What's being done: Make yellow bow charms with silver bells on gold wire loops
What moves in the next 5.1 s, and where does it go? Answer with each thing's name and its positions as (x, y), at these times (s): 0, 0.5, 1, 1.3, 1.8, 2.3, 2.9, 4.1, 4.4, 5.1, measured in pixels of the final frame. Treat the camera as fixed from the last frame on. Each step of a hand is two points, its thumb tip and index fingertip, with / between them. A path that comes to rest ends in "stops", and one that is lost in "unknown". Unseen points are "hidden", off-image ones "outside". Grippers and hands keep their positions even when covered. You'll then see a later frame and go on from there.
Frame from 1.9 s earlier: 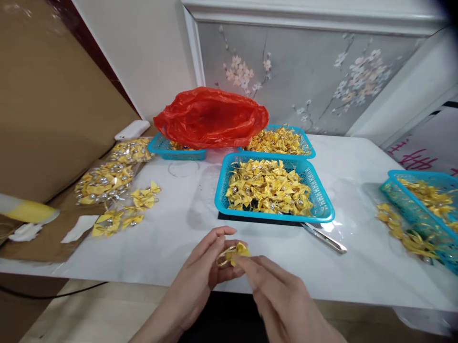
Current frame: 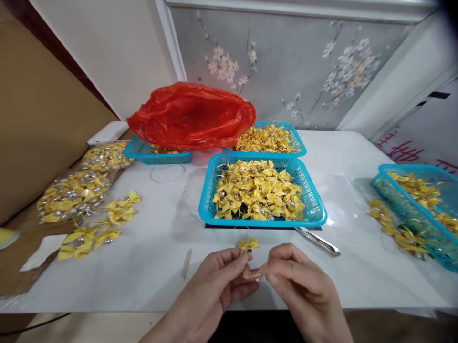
yellow bow charm with silver bell: (248, 246) (248, 250) (241, 246) (242, 247) (241, 248) (245, 250) (256, 250) (243, 259) (240, 260) (232, 255)
left hand: (252, 254)/(253, 263) (244, 250)/(247, 262) (240, 240)/(240, 253) (242, 244)/(243, 257) (240, 245)/(240, 257) (241, 242)/(233, 255) (242, 252)/(233, 269) (248, 261)/(248, 274) (242, 263)/(241, 277) (237, 258)/(235, 268)
right hand: (267, 273)/(256, 279) (256, 244)/(244, 250) (253, 248)/(240, 254) (250, 247)/(238, 245) (248, 249)/(237, 248) (252, 244)/(250, 253) (266, 235)/(266, 250) (260, 255)/(255, 263) (291, 236)/(287, 243) (319, 252)/(315, 254)

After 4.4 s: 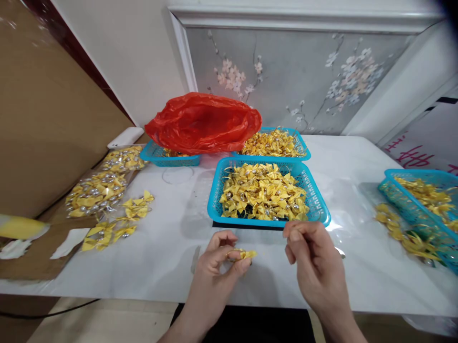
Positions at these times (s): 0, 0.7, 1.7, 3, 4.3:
yellow bow charm with silver bell: (245, 254) (238, 248) (245, 260) (248, 269) (248, 271)
metal thread snips: (339, 252) (339, 252) (291, 275) (280, 275) (275, 274)
left hand: (247, 257)/(246, 270) (243, 252)/(241, 261) (246, 265)/(258, 254) (246, 271)/(259, 259) (248, 272)/(262, 261)
right hand: (294, 233)/(290, 239) (322, 249)/(318, 252) (294, 290)/(278, 269) (282, 283)/(275, 259) (277, 282)/(269, 260)

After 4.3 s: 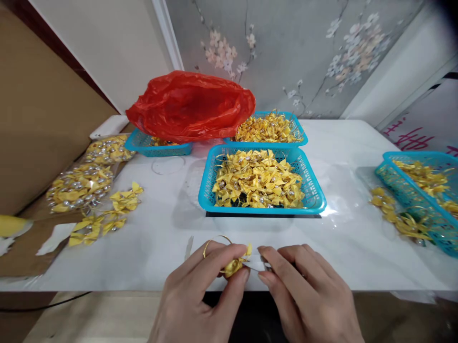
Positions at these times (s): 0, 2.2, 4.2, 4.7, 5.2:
yellow bow charm with silver bell: (236, 263) (120, 184) (114, 190) stops
metal thread snips: (265, 264) (301, 239) stops
white paper scrap: (57, 238) hidden hidden hidden (17, 248)
left hand: (236, 263)/(251, 252) (120, 175)/(122, 168) unknown
right hand: (267, 271)/(259, 250) (276, 268)/(268, 252) (260, 257)/(253, 260) (260, 257)/(255, 263) (257, 259)/(252, 269)

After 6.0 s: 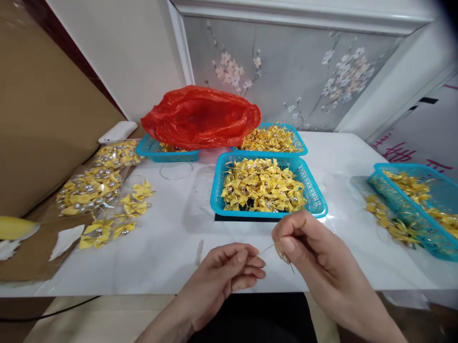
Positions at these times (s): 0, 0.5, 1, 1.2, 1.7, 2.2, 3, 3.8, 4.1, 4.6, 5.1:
sewing needle with thread: (288, 260) (294, 260) (256, 257) (258, 246) (244, 261) (254, 263) (272, 253) (304, 240) (315, 239) hidden hidden
left hand: (251, 250)/(259, 255) (235, 243)/(235, 255) (207, 242)/(205, 251) (219, 244)/(220, 249) (243, 261)/(252, 276) (233, 250)/(228, 263) (224, 249)/(200, 256) (235, 275)/(217, 276) (244, 280)/(226, 278) (244, 242)/(244, 237) (229, 190)/(239, 192)
right hand: (282, 236)/(283, 253) (287, 234)/(288, 252) (267, 257)/(259, 266) (269, 248)/(262, 256) (259, 251)/(247, 264) (273, 258)/(264, 275) (285, 250)/(277, 259) (311, 244)/(306, 247) (326, 238)/(323, 245) (325, 233)/(321, 238) (311, 238)/(309, 233)

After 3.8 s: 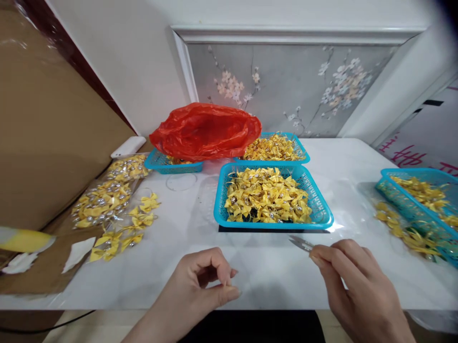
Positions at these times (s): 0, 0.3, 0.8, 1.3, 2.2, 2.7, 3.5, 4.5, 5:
yellow bow charm with silver bell: hidden hidden hidden (233, 200) (255, 197) (238, 248) (229, 271) (244, 282) (262, 278)
metal thread snips: (308, 247) (308, 247) (317, 248) (311, 246) (332, 247) (343, 247) stops
sewing needle with thread: (310, 253) (321, 253) hidden hidden hidden hidden hidden (259, 261) (279, 247)
left hand: (240, 289)/(222, 291) (249, 296)/(231, 293) (249, 255)/(248, 250) (233, 201)/(243, 203) (255, 180)/(252, 188) (242, 215)/(253, 233) (235, 228)/(251, 249) (252, 255)/(239, 226) (251, 278)/(259, 278)
right hand: (317, 257)/(313, 261) (333, 251)/(330, 259) (332, 245)/(328, 251) (319, 250)/(317, 244) (343, 245)/(329, 233) (274, 250)/(265, 237) (240, 292)/(237, 291) (264, 274)/(264, 294) (279, 263)/(280, 286)

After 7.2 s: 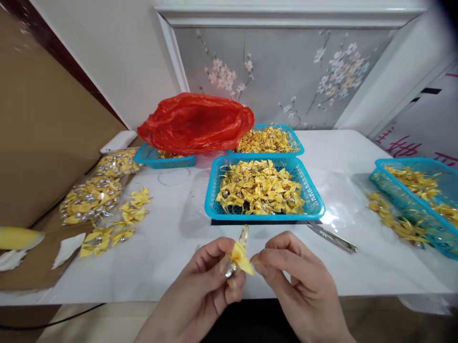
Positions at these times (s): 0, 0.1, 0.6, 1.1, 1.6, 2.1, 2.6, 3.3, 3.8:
yellow bow charm with silver bell: (239, 258) (226, 250) (215, 252) (222, 251) (237, 253) (245, 257) (244, 257) (242, 251) (240, 245)
sewing needle with thread: hidden (248, 260) (232, 263) (231, 257) hidden hidden hidden hidden hidden
left hand: (237, 261)/(235, 253) (231, 262)/(230, 249) (226, 270)/(216, 251) (230, 267)/(225, 252) (232, 258)/(226, 254) (235, 264)/(231, 257) (236, 266)/(230, 257) (240, 254)/(236, 259) (237, 249)/(237, 258)
right hand: (261, 261)/(251, 266) (260, 259)/(249, 263) (251, 267)/(233, 264) (252, 264)/(235, 265) (265, 256)/(245, 263) (257, 257)/(246, 267) (258, 256)/(243, 265) (267, 252)/(256, 248) (244, 281)/(234, 293)

